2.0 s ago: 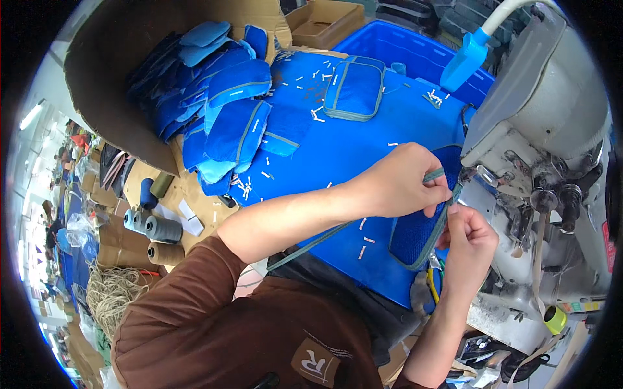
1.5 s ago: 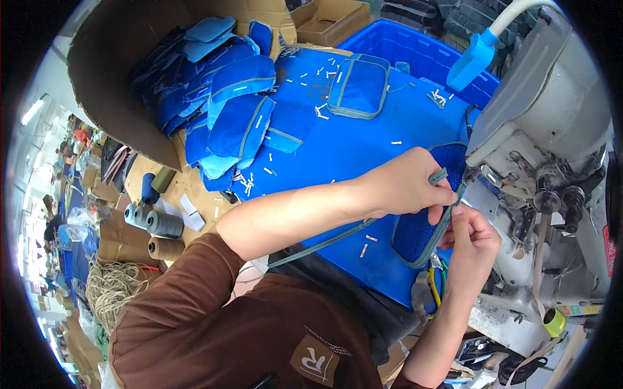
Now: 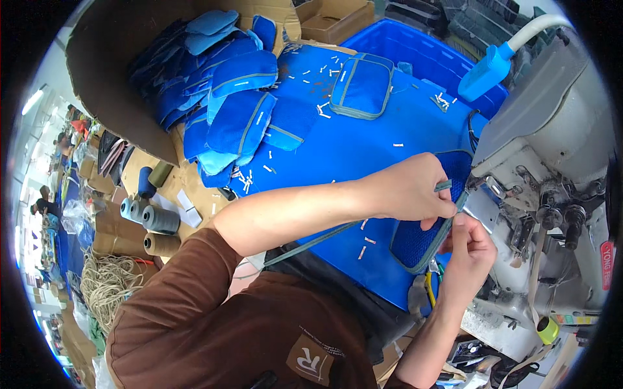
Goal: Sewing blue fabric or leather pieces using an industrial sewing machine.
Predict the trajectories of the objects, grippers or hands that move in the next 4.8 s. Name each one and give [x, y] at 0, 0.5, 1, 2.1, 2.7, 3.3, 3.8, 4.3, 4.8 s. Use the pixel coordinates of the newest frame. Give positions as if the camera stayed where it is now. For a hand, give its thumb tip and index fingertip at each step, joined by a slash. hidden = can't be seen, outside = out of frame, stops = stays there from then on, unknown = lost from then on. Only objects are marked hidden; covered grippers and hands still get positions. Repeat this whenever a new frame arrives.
blue mesh-pocket panel with grey edging: [424, 226] [427, 214] [432, 215] [445, 171] [451, 168] [456, 172] [466, 201] [423, 187] [395, 168]
long grey binding tape: [336, 231] [305, 236] [293, 245] [280, 253] hidden hidden [410, 206] [370, 221] [330, 235]
scissors with yellow and green handles: [432, 278] [432, 278] [432, 278] [432, 278] [432, 278] [432, 278] [460, 268] [424, 270] [409, 235]
left hand: [448, 212]/[436, 219] [426, 218]/[452, 216] [426, 226]/[456, 214] [428, 220]/[457, 212] [436, 221]/[454, 198] [442, 226]/[451, 197] [429, 207]/[445, 185] [375, 212]/[393, 193] [376, 194]/[386, 179]
right hand: [459, 215]/[449, 218] [451, 218]/[447, 219] [443, 231]/[441, 227] [450, 218]/[438, 240] [454, 218]/[447, 222] [427, 292]/[450, 273] [423, 277]/[445, 268] [401, 287]/[431, 279] [401, 255]/[431, 250]

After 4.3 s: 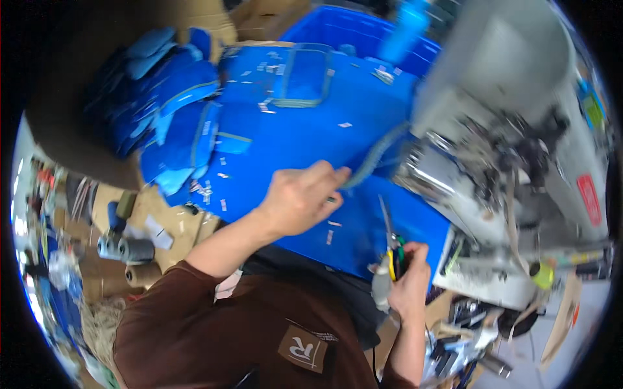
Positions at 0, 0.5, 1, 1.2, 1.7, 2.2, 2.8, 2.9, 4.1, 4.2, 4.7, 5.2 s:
blue mesh-pocket panel with grey edging: [372, 160] [356, 149] [348, 207] [345, 226] [310, 250] [319, 233] [288, 187] [293, 179] [289, 66] stops
long grey binding tape: [329, 205] [293, 226] [261, 245] [253, 243] [229, 236] [231, 221] [222, 222] [228, 223] [315, 194] [324, 197] [329, 214] [335, 258]
scissors with yellow and green handles: [393, 243] [372, 211] [362, 223] [356, 230] stops
left hand: [334, 195]/[347, 172] [331, 177]/[337, 161] [348, 263]/[356, 239] [341, 223]/[344, 182] [324, 198]/[315, 196] [269, 157]/[293, 172] [244, 148]/[243, 148] [247, 146]/[249, 137] [294, 150]/[309, 157] [307, 164]/[318, 166] [321, 183]/[323, 188] [218, 155]/[208, 131]
right hand: [379, 264]/[407, 249] [372, 232]/[401, 221] [383, 213]/[381, 206] [364, 228]/[368, 225] [374, 243]/[382, 244] [392, 231]/[398, 236] [343, 207]/[348, 213] [335, 195]/[338, 200] [328, 211]/[323, 217] [334, 216]/[329, 221] [339, 238]/[335, 243] [341, 218]/[339, 217]

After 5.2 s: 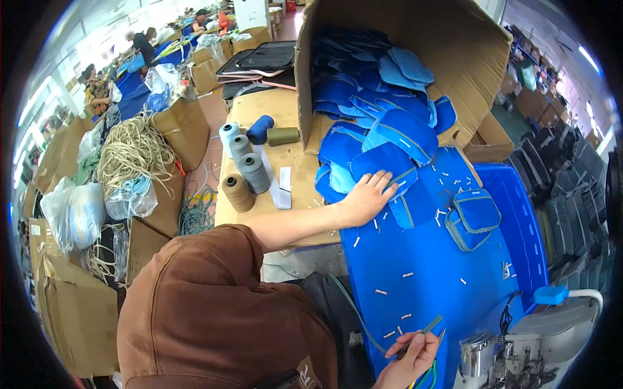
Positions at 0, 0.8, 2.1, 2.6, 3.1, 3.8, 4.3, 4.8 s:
blue mesh-pocket panel with light blue lining: [384, 169] [436, 272] [366, 273] [364, 281] [394, 309] [415, 337] [430, 343] [454, 326]
long grey binding tape: [387, 350] [342, 300] [330, 293] [333, 297] [402, 359] [411, 381] [403, 370] [402, 371]
left hand: [382, 206]/[397, 187] [404, 279]/[410, 272] [430, 308]/[431, 303] [435, 318]/[435, 311] [429, 330]/[430, 322] [440, 350]/[446, 348] [425, 350]/[434, 347] [407, 347]/[411, 345]
right hand: [420, 334]/[417, 332] [417, 342]/[414, 343] [415, 338]/[421, 335] [415, 344]/[420, 343] [418, 353]/[421, 354] [422, 372]/[429, 376] [420, 375]/[429, 377] [410, 378]/[416, 378]

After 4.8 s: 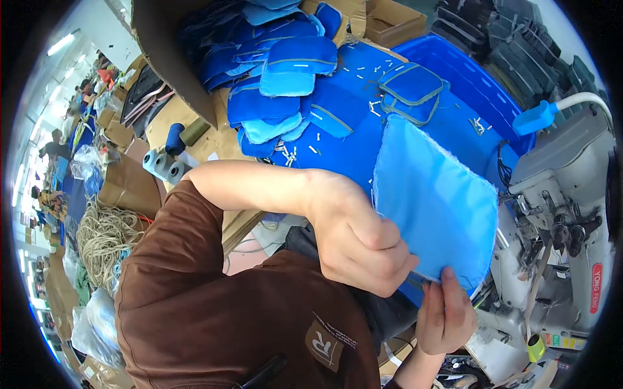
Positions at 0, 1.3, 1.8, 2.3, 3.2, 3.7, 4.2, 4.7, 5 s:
blue mesh-pocket panel with light blue lining: [435, 206] [399, 251] [407, 236] [425, 223] [449, 196] [457, 204] [473, 198] [464, 202] [468, 191]
long grey binding tape: [415, 281] [421, 292] [429, 294] [423, 295] [421, 263] [419, 267] [406, 287] [419, 265] [418, 254]
left hand: [394, 255]/[397, 252] [435, 251]/[440, 239] [451, 240]/[454, 234] [469, 223]/[469, 221] [496, 199]/[499, 202] [477, 208]/[491, 199] [462, 236]/[478, 229] [455, 251]/[471, 243] [461, 242]/[475, 234]
right hand: [429, 285]/[434, 283] [441, 263]/[454, 271] [450, 261]/[461, 260] [460, 255]/[461, 255] [490, 222]/[480, 224] [480, 230]/[475, 228] [371, 315]/[377, 313] [466, 237]/[461, 242] [470, 226]/[467, 227]

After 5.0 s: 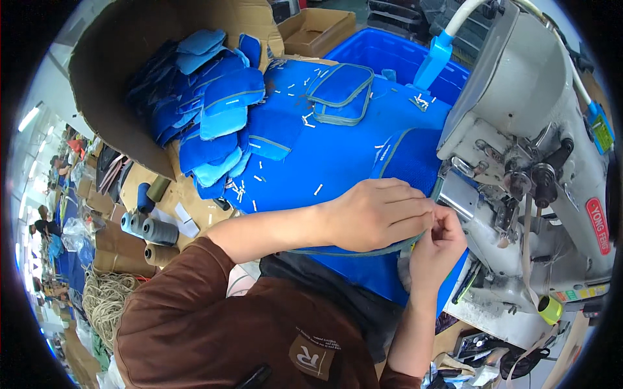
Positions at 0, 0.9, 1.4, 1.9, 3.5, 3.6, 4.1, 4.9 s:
blue mesh-pocket panel with light blue lining: [407, 173] [415, 159] [416, 158] [413, 169] [420, 162] [421, 163] [425, 172] [423, 162]
long grey binding tape: [370, 253] [360, 239] [363, 238] [367, 240] [367, 240] [368, 240] [371, 237] [362, 226]
left hand: [412, 229]/[424, 216] [411, 212]/[425, 201] [412, 209]/[428, 200] [410, 208]/[428, 198] [412, 207]/[427, 201] [411, 205]/[427, 200] [408, 201]/[427, 195] [415, 193]/[428, 187]
right hand: [424, 208]/[422, 210] [413, 208]/[412, 204] [418, 208]/[418, 213] [423, 205]/[417, 211] [417, 199]/[413, 212] [417, 199]/[413, 211] [419, 204]/[414, 206] [405, 193]/[402, 207]

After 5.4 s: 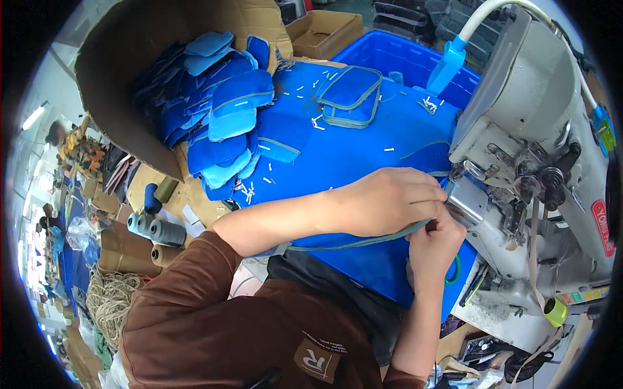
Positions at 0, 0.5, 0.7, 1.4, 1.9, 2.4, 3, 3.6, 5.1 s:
blue mesh-pocket panel with light blue lining: [426, 165] [425, 182] [425, 183] [424, 207] [423, 198] [424, 177] [426, 163] stops
long grey binding tape: [370, 241] [372, 247] [375, 245] [379, 246] [376, 242] [383, 257] [382, 252] [382, 250] [366, 237]
left hand: [418, 215]/[437, 209] [423, 221]/[441, 211] [424, 218]/[443, 208] [428, 214]/[441, 207] [423, 221]/[436, 204] [421, 228]/[440, 219] [423, 221]/[444, 212] [422, 223]/[437, 216] [421, 215]/[434, 205]
right hand: [421, 211]/[422, 217] [432, 211]/[428, 216] [437, 209]/[431, 213] [438, 211]/[433, 218] [444, 213]/[438, 221] [442, 216]/[432, 227] [444, 209]/[438, 216] [437, 208]/[433, 211] [422, 208]/[419, 206]

